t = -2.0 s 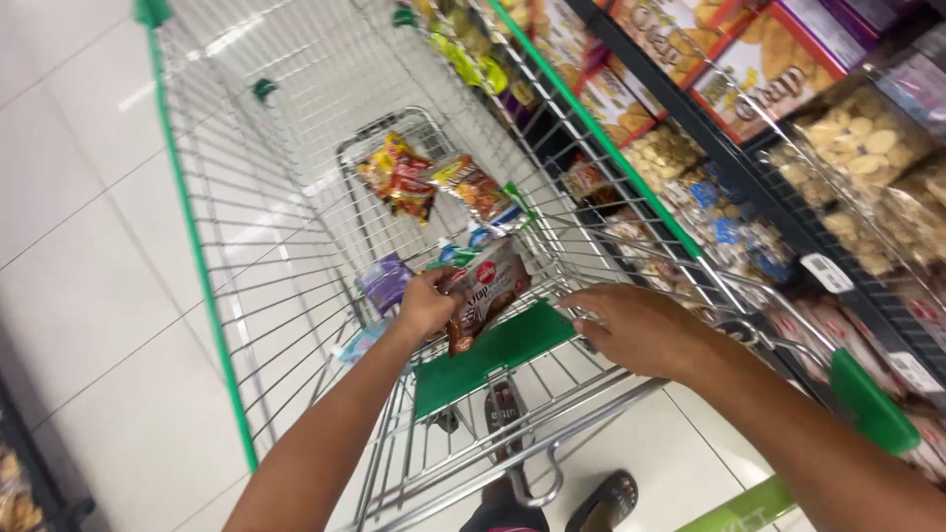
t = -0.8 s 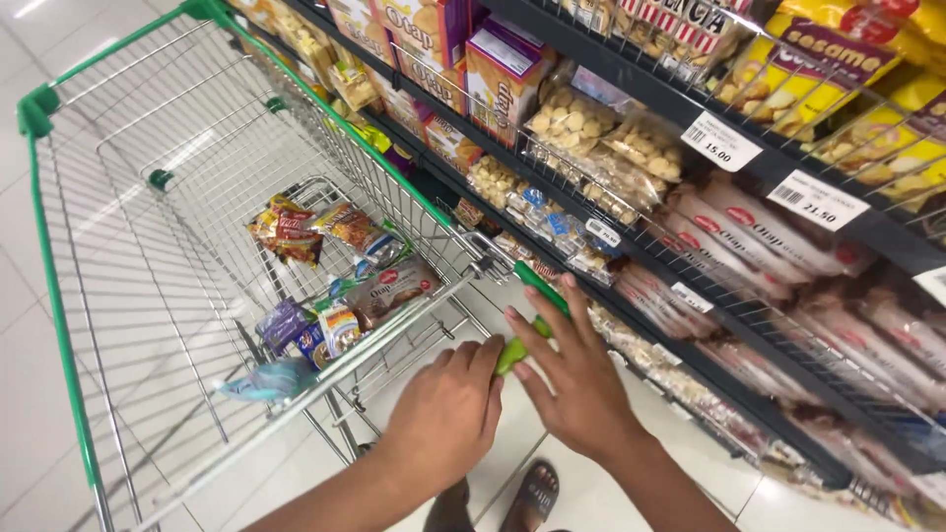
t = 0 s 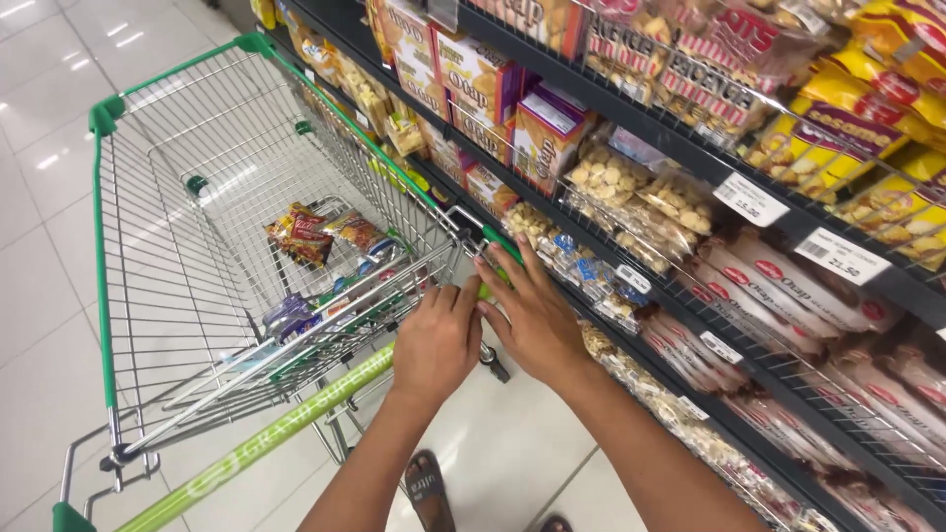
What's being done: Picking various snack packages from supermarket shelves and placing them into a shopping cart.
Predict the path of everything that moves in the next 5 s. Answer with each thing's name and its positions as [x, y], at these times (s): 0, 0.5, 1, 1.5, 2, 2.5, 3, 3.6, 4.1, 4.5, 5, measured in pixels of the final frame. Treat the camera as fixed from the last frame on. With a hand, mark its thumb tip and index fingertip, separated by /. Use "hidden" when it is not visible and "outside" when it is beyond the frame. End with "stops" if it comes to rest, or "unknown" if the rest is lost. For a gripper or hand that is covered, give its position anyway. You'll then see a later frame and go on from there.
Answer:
metal shopping cart with green trim: [281, 273] [251, 227] [228, 210] [231, 201] [245, 175] stops
orange and white Baker's Mill Otap box: [476, 77] [476, 77] [476, 77] [476, 77] [476, 77] [476, 77] [488, 96] [478, 114] [490, 214] [485, 244] [476, 247]
left hand: [477, 316]/[475, 277] [408, 242]/[407, 211] [356, 211]/[349, 172] [351, 197]/[341, 159] [366, 183]/[363, 156] [480, 157]/[479, 143] [480, 136]/[483, 133] [467, 165]/[473, 171] [457, 250]/[459, 248] [448, 275]/[447, 270] [437, 280]/[436, 276]
right hand: [484, 306]/[480, 260] [412, 249]/[419, 200] [360, 213]/[363, 166] [355, 197]/[352, 150] [439, 183]/[442, 165] [531, 157]/[556, 142] [541, 138]/[563, 127] [516, 184]/[549, 159] [556, 273]/[572, 262] [562, 303]/[571, 295] [547, 301]/[554, 293]

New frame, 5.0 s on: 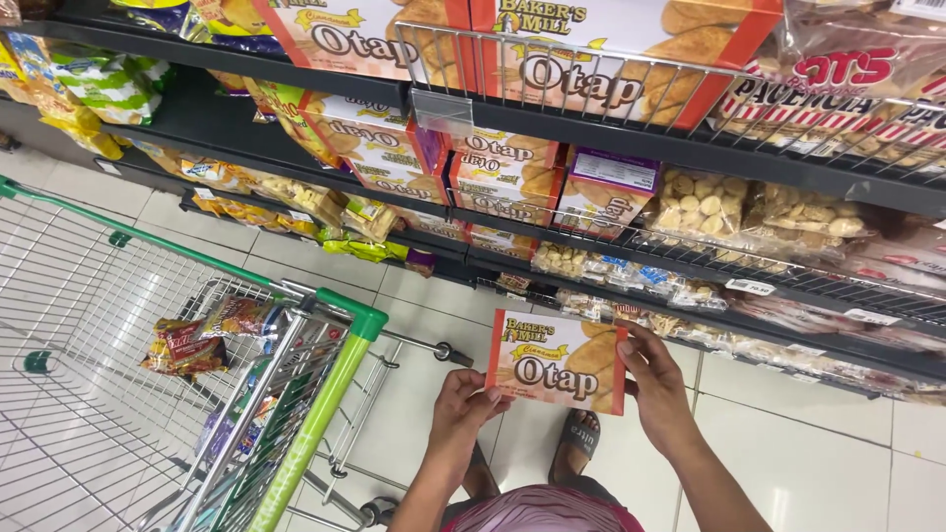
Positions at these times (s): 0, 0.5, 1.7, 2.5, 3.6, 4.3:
orange and white Baker's Mill Otap box: [557, 362] [558, 365] [559, 364] [553, 368] [511, 300] [490, 185]
left hand: [496, 391]/[486, 382] [496, 390]/[488, 383] [496, 389]/[489, 381] [490, 402]/[488, 348] [463, 323]/[443, 296] [465, 222]/[449, 197]
right hand: [626, 348]/[620, 329] [626, 348]/[619, 331] [627, 346]/[619, 329] [612, 381]/[609, 320] [570, 332]/[580, 277] [540, 223]/[563, 173]

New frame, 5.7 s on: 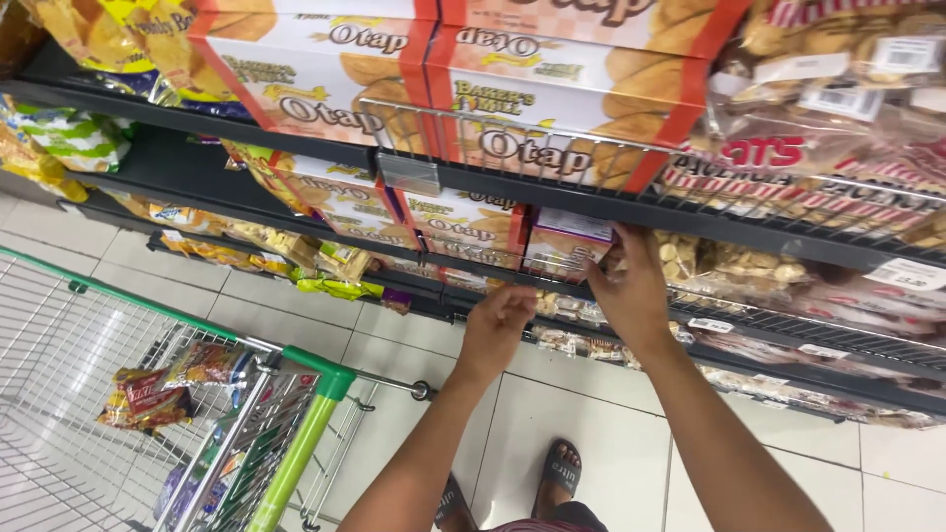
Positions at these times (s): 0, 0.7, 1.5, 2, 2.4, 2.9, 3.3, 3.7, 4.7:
Baker's Mill Otap box with purple end: [568, 245] [587, 249] [593, 256] [585, 258] [578, 263] [619, 294] [550, 352] [523, 382] [516, 386]
left hand: [527, 306]/[532, 294] [518, 345]/[527, 332] [498, 372]/[504, 356] [522, 347]/[527, 328] [542, 344]/[551, 326] [533, 359]/[546, 345] [494, 369]/[487, 340] [463, 390]/[452, 360] [455, 393]/[450, 367]
right hand: [593, 258]/[612, 222] [608, 260]/[622, 238] [574, 299]/[575, 276] [606, 265]/[622, 232] [599, 275]/[615, 242] [635, 327]/[672, 276] [623, 366]/[625, 348] [591, 379]/[580, 369] [583, 385]/[576, 374]

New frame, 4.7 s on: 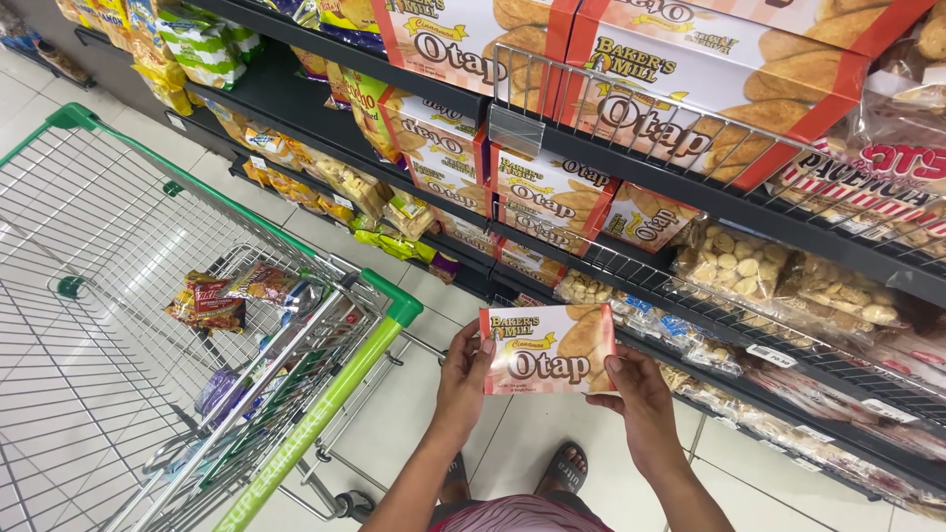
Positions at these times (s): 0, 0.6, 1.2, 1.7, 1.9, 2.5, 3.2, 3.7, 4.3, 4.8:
metal shopping cart with green trim: [185, 328] [185, 328] [185, 328] [185, 328] [185, 328] [185, 328] [125, 342] [166, 325] [176, 333] [182, 331]
Baker's Mill Otap box with purple end: [548, 349] [547, 348] [547, 348] [546, 349] [539, 334] [275, 271] [169, 328] [243, 350] [249, 342] [239, 363]
left hand: [488, 343]/[487, 322] [489, 344]/[488, 324] [489, 342]/[488, 325] [490, 346]/[481, 321] [486, 340]/[459, 296] [186, 321]/[127, 246] [131, 343]/[96, 331] [217, 359]/[195, 367] [229, 361]/[222, 378] [310, 350]/[302, 362]
right hand: [613, 361]/[607, 352] [613, 361]/[607, 353] [612, 358]/[607, 352] [612, 355]/[604, 350] [604, 343]/[594, 329] [372, 262]/[370, 224] [251, 330]/[254, 307] [252, 334]/[254, 321] [271, 322]/[273, 314] [276, 325]/[283, 315]

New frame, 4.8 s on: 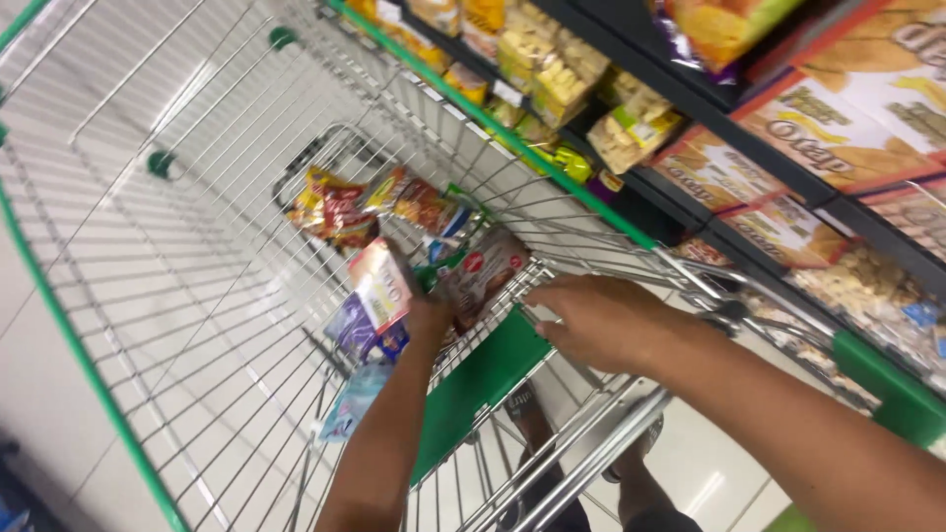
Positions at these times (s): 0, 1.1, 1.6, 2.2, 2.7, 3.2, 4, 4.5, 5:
metal shopping cart with green trim: [325, 266] [435, 294] [397, 344] stops
brown Otap sugar biscuits packet: [482, 275] hidden outside outside outside outside outside outside hidden
right hand: [539, 330]/[525, 302] [761, 494]/[729, 449] outside outside outside outside outside outside outside

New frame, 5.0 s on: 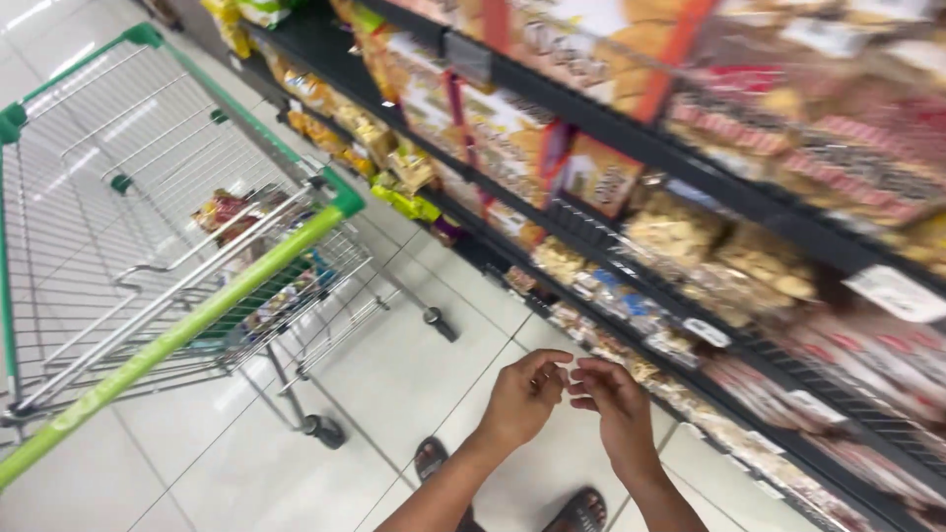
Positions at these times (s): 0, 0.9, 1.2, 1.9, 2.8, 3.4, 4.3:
small clear Jots stick bread bag: hidden [517, 276] [517, 276] [517, 276] [536, 299] [504, 329] [488, 343]
left hand: [565, 376]/[572, 361] [349, 304]/[350, 280] [411, 368]/[417, 345] [491, 360]/[494, 343] [485, 360]/[492, 350] [474, 352]/[475, 340] [474, 352]/[477, 344]
right hand: [591, 378]/[581, 364] [369, 312]/[372, 286] [428, 377]/[424, 355] [513, 358]/[515, 347] [536, 305]/[544, 312] [517, 332]/[520, 332] [493, 349]/[497, 339]

